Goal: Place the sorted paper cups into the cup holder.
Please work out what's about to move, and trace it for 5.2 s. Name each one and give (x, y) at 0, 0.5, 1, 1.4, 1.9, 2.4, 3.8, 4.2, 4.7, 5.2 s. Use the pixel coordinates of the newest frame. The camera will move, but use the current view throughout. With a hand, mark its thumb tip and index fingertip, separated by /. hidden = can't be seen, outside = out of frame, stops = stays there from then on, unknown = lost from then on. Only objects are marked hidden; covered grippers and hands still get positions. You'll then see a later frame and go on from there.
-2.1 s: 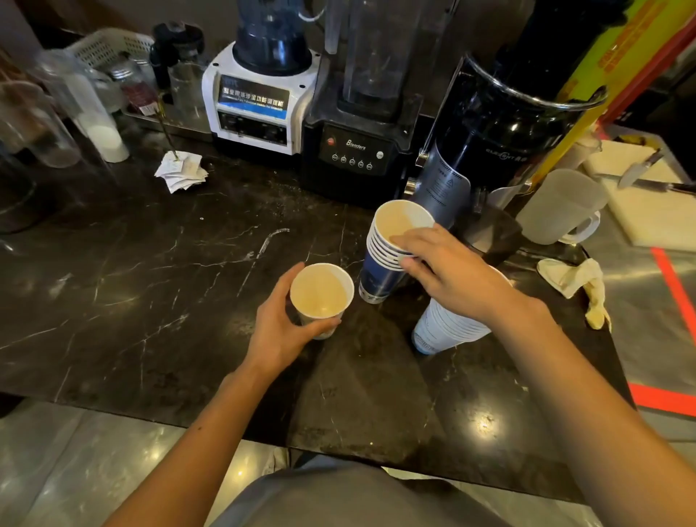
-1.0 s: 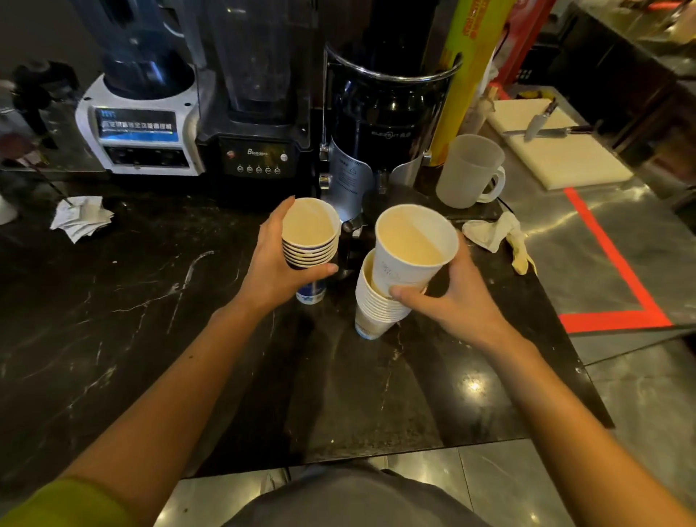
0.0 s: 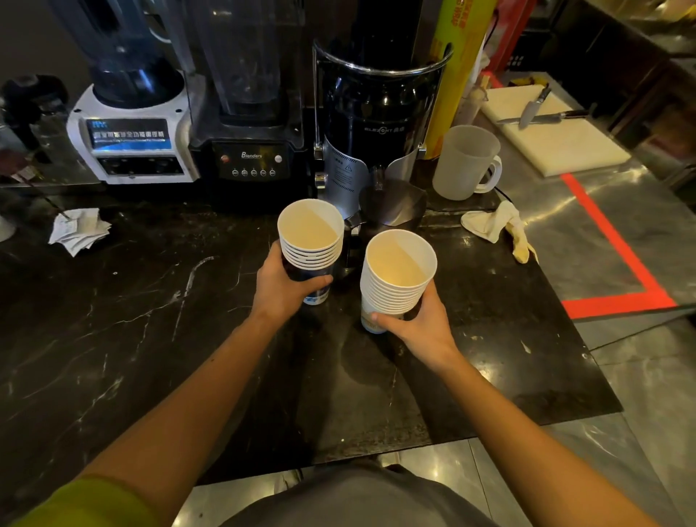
stack of blue paper cups: (312, 250) (471, 282) outside outside outside hidden hidden hidden hidden hidden
stack of white paper cups: (395, 280) (599, 367) outside outside hidden hidden hidden hidden hidden hidden
left hand: (327, 281)/(295, 237) (486, 342)/(471, 277) outside outside outside unknown
right hand: (369, 314)/(406, 260) (553, 401)/(627, 382) outside outside unknown

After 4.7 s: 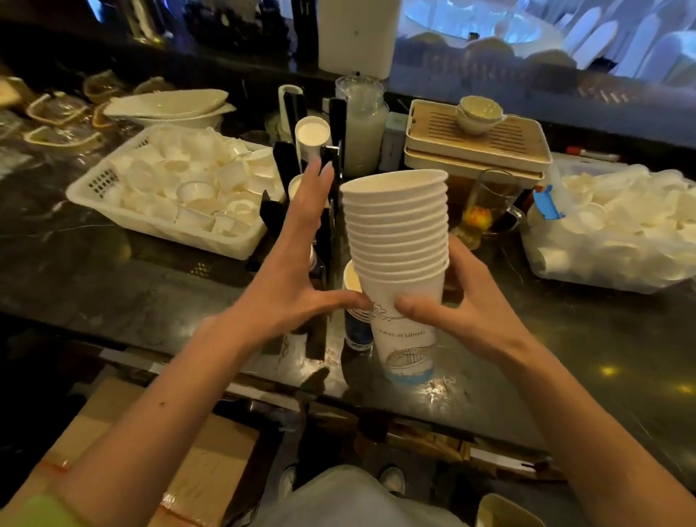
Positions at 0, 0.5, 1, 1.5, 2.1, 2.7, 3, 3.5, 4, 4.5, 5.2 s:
stack of blue paper cups: (358, 312) (358, 312) (358, 312) (358, 312) (358, 312) (358, 312) (358, 312) (358, 312) (371, 283) (364, 232) (273, 261)
stack of white paper cups: (399, 272) (332, 264) (327, 184) (318, 152) (303, 185) stops
left hand: (371, 300)/(327, 164) (268, 236)/(251, 170) (261, 147)/(288, 140) (281, 157)/(288, 190) (277, 162)/(291, 170) (295, 174)/(291, 141) (291, 172)/(290, 135) (380, 324)/(370, 250) (379, 328)/(364, 255) (373, 288)/(348, 203) (246, 202)/(270, 215)
right hand: (400, 299)/(403, 232) (355, 208)/(331, 180) (299, 208)/(334, 180) (340, 164)/(324, 176) (331, 152)/(315, 163) (310, 179)/(315, 143) (319, 179)/(331, 138) (417, 289)/(424, 260) (394, 310)/(400, 278) (405, 240)/(407, 206) (307, 223)/(295, 193)

